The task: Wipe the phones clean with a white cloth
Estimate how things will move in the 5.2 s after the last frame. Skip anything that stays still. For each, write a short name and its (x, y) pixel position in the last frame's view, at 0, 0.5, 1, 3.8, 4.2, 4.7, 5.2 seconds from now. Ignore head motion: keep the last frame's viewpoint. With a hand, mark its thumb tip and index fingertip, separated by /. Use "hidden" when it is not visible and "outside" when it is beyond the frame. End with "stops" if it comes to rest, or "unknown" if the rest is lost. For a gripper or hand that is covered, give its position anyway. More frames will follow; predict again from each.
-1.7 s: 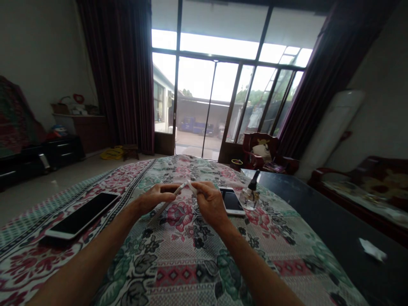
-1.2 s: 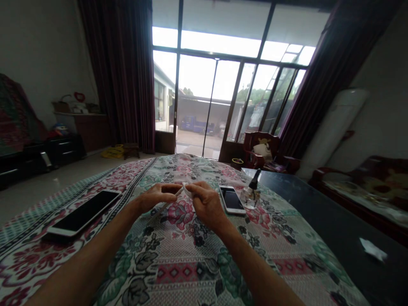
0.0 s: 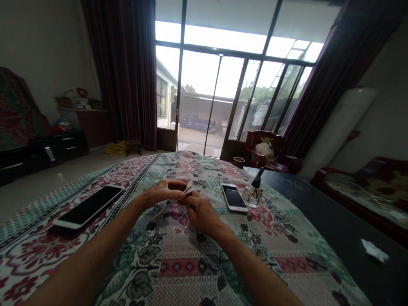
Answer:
white smartphone: (178, 188) (183, 204) (184, 209) (228, 188) (228, 191) (230, 192) (226, 190)
white cloth: (189, 188) (199, 193) (198, 195) (202, 257) stops
left hand: (185, 196)/(190, 189) (184, 219)/(192, 199) (175, 216)/(190, 194) (227, 189)/(225, 185) (228, 193)/(227, 188) (229, 194)/(229, 188) unknown
right hand: (192, 208)/(177, 206) (206, 196)/(197, 193) (205, 199)/(196, 198) (225, 200)/(235, 189) (227, 203)/(234, 193) (225, 200)/(232, 192) (222, 196)/(227, 190)

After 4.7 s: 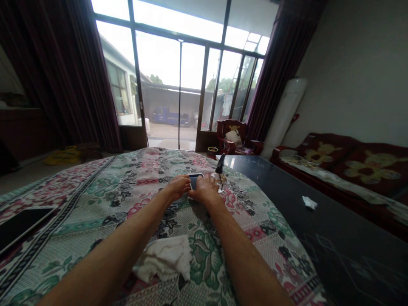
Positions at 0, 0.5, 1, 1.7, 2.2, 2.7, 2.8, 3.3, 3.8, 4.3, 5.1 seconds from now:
white smartphone: (18, 227) (18, 227) (18, 227) (22, 228) (53, 222) (136, 210) (141, 212) (140, 214) (140, 216) (141, 219) (139, 221)
white cloth: (164, 258) (164, 258) (164, 258) (164, 258) (164, 258) (164, 258) (164, 258) (142, 256) (142, 258) (163, 233) (128, 215)
right hand: (190, 192)/(197, 182) (186, 189)/(192, 181) (148, 220)/(148, 220) outside/(9, 239) (20, 247)/(44, 227) (129, 224)/(128, 216) (137, 226)/(133, 221) (140, 272)/(137, 266) (143, 267)/(136, 262) (169, 236)/(159, 237) (130, 218)/(124, 222)

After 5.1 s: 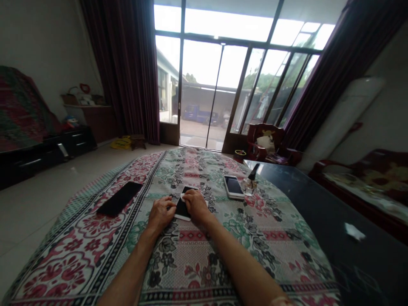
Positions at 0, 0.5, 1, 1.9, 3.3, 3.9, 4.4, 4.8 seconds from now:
white cloth: (183, 196) (183, 190) (181, 203) (178, 198) (172, 211) (183, 190) (172, 213) (180, 206)
right hand: (185, 199)/(180, 201) (185, 192)/(181, 195) (185, 206)/(180, 206) (185, 204)/(178, 203) (179, 216)/(172, 218) (188, 196)/(183, 198) (179, 219)/(172, 221) (187, 211)/(179, 212)

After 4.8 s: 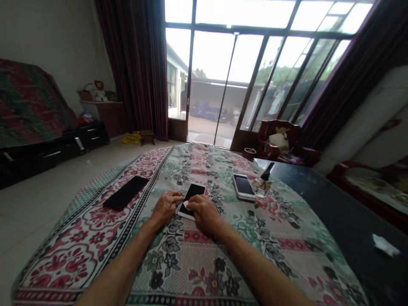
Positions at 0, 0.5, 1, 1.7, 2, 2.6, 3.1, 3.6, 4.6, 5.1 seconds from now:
white cloth: (186, 204) (198, 186) (187, 219) (190, 188) (186, 205) (192, 188) (195, 186) (189, 193) (187, 195) (198, 187)
left hand: (173, 202)/(185, 200) (173, 201)/(185, 199) (174, 202)/(185, 199) (174, 201)/(186, 199) (174, 201)/(186, 200) (174, 201)/(186, 200) (174, 200)/(185, 201) (174, 200)/(183, 203) (175, 201)/(184, 199) (190, 220)/(190, 205)
right hand: (193, 209)/(185, 210) (201, 189)/(196, 191) (193, 225)/(187, 227) (193, 194)/(186, 195) (195, 211)/(185, 211) (196, 190)/(189, 191) (199, 190)/(193, 190) (194, 194)/(186, 194) (193, 195)/(185, 195) (201, 190)/(195, 188)

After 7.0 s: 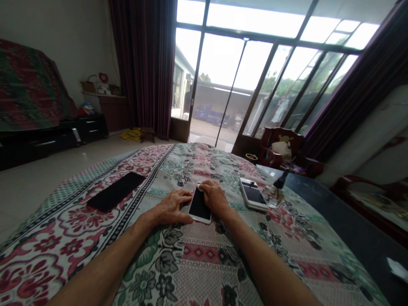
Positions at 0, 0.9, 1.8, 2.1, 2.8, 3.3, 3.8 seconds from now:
white smartphone: (201, 203) (204, 197) (203, 197) (203, 196) (204, 198) (204, 198) (204, 193)
white cloth: (200, 186) (202, 189) (203, 189) (202, 189) (203, 186) (200, 185) (195, 208)
left hand: (192, 221)/(197, 202) (194, 213)/(196, 195) stops
right hand: (204, 190)/(197, 189) (208, 193)/(200, 191) (206, 193)/(200, 191) (205, 193)/(200, 191) (205, 188)/(200, 189) (203, 187)/(198, 189) (199, 209)/(193, 213)

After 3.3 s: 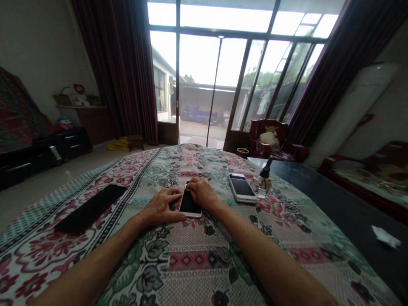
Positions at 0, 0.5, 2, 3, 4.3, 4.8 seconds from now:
white cloth: (187, 187) (182, 212) (186, 202) (196, 198) (198, 210) (195, 200)
right hand: (191, 189)/(185, 191) (186, 213)/(180, 218) (192, 203)/(185, 206) (205, 203)/(194, 204) (205, 212)/(199, 217) (203, 207)/(192, 206)

